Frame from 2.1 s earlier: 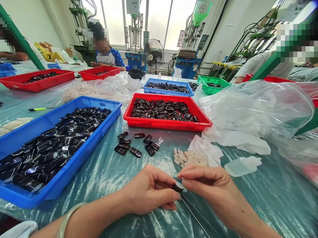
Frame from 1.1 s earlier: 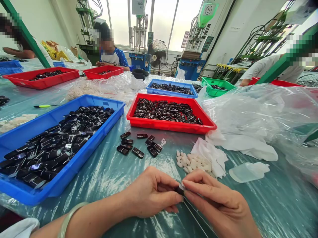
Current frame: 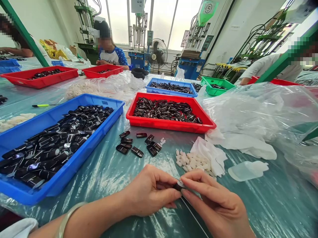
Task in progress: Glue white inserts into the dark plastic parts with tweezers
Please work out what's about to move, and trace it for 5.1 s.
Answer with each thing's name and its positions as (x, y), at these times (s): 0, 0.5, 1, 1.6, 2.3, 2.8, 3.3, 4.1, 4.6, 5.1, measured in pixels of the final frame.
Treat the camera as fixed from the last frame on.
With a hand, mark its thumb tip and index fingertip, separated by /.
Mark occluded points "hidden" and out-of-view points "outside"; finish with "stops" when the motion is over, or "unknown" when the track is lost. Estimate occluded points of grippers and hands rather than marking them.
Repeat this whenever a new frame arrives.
black plastic shell: (178, 188) (177, 188) (176, 187) (175, 188) (171, 189) (107, 131) hidden hidden hidden hidden
black plastic shell: (122, 149) (122, 149) (122, 149) (122, 149) (122, 149) (122, 149) (122, 150) (170, 173) (170, 178) (176, 187)
left hand: (183, 196)/(184, 202) (183, 195)/(179, 205) (180, 193)/(175, 204) (183, 182)/(179, 194) (181, 184)/(173, 194) (104, 137)/(108, 139) (113, 150)/(119, 150) (179, 168)/(176, 175) (180, 175)/(177, 178) (186, 194)/(184, 188)
right hand: (185, 193)/(179, 179) (183, 191)/(176, 180) (181, 192)/(173, 182) (181, 192)/(177, 172) (175, 195)/(171, 177) unknown

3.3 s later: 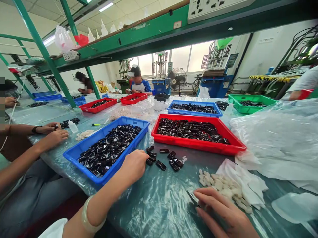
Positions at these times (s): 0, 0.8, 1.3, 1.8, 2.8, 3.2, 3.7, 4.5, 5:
black plastic shell: (149, 161) (191, 186) (191, 191) (197, 200) (199, 207) (200, 210) (200, 211) (201, 216) (202, 217)
translucent glue bottle: (297, 208) (297, 208) (297, 208) (295, 203) (214, 180) (214, 183) (216, 187) (217, 191) (216, 192)
left hand: (143, 159)/(147, 160) (197, 179)/(196, 188) (199, 185)/(199, 192) (204, 201)/(205, 200) (203, 210)/(208, 214) (203, 213)/(209, 219) (203, 213)/(210, 218) (203, 217)/(208, 225) (204, 218)/(206, 226)

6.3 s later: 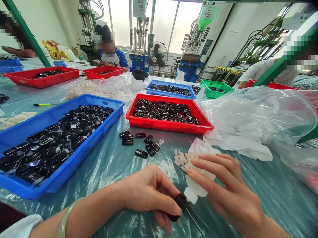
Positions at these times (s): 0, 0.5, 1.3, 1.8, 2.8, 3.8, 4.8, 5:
black plastic shell: (179, 206) (179, 206) (179, 205) (180, 201) (180, 203) (178, 197) (175, 185) (175, 185)
translucent glue bottle: (198, 183) (197, 182) (198, 182) (210, 165) (199, 179) (227, 157) (246, 171) (246, 171)
left hand: (182, 217)/(184, 219) (183, 214)/(183, 220) (184, 213)/(186, 218) (184, 214)/(191, 202) (185, 215)/(186, 218) (181, 213)/(188, 203) (184, 194)/(180, 193) (183, 196)/(180, 195)
right hand: (206, 177)/(189, 175) (205, 178)/(188, 173) (208, 176)/(189, 173) (201, 164)/(200, 151) (212, 170)/(193, 168) (216, 160)/(217, 150) (192, 180)/(186, 186) (192, 178)/(189, 187)

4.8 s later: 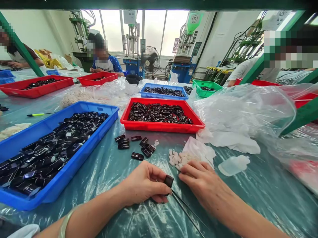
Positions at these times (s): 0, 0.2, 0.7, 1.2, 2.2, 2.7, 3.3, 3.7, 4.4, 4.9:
black plastic shell: (168, 183) (168, 184) (171, 188) (173, 188) (171, 191) (170, 191) (168, 186) (168, 186) (171, 189) (172, 191)
small white insert: hidden hidden (185, 165) (174, 181) (173, 185) hidden hidden hidden hidden hidden
small translucent white insert: hidden hidden hidden hidden hidden hidden (157, 141) (157, 142) (174, 173) (175, 172)
left hand: (176, 191)/(174, 191) (176, 193)/(174, 193) (181, 197)/(176, 197) (181, 197)/(179, 201) (177, 199)/(176, 203) (175, 201)/(175, 203) (173, 193)/(171, 194) (175, 195)/(171, 195) (182, 195)/(176, 197) (176, 182)/(176, 198)
right hand: (185, 177)/(180, 184) (185, 176)/(183, 185) (190, 171)/(184, 172) (181, 183)/(173, 184) (179, 188)/(167, 188) (179, 190)/(166, 189) (157, 141)/(157, 140) (156, 142)/(155, 137) (176, 172)/(176, 175) (177, 175)/(176, 172)

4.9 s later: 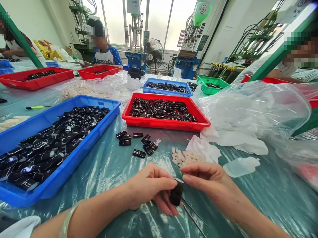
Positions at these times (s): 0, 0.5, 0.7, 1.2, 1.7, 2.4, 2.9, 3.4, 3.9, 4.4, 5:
black plastic shell: (176, 193) (177, 193) (177, 192) (177, 192) (177, 189) (175, 187) (174, 189) (174, 191) (174, 192) (174, 190) (113, 119)
small translucent white insert: (180, 173) (181, 176) (180, 179) (178, 180) (179, 179) (176, 177) (176, 179) (177, 180) hidden hidden hidden
left hand: (181, 184)/(181, 200) (185, 196)/(184, 201) (184, 198)/(183, 201) (180, 195)/(182, 200) (179, 193)/(181, 198) (179, 192)/(182, 196) (178, 192)/(180, 196) (180, 194)/(181, 197) (180, 195)/(181, 199) (180, 181)/(180, 196) (115, 124)/(115, 122)
right hand: (183, 176)/(181, 172) (181, 177)/(181, 178) (181, 179)/(181, 181) (180, 181)/(178, 186) (181, 180)/(177, 179) (181, 184)/(177, 180) (180, 185)/(175, 182) (179, 186)/(175, 183) (180, 186)/(172, 182) (181, 179)/(175, 177) (180, 182)/(174, 173)

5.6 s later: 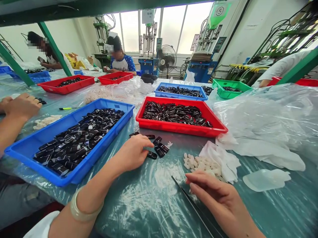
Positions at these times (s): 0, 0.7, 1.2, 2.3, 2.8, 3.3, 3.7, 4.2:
black plastic shell: (152, 155) (176, 184) (178, 191) (180, 189) (177, 183) (180, 181) (184, 187) (183, 190)
translucent glue bottle: (265, 180) (265, 180) (265, 180) (265, 180) (266, 179) (267, 179) (256, 177) (202, 169)
left hand: (145, 149)/(154, 148) (175, 187)/(178, 185) (188, 180)/(183, 179) (189, 179)/(188, 184) (187, 172)/(185, 180) (191, 189)/(188, 186) (192, 200)/(190, 197) (189, 200)/(190, 200)
right hand: (191, 186)/(183, 177) (187, 192)/(178, 190) (182, 197)/(182, 207) (183, 195)/(183, 203) unknown

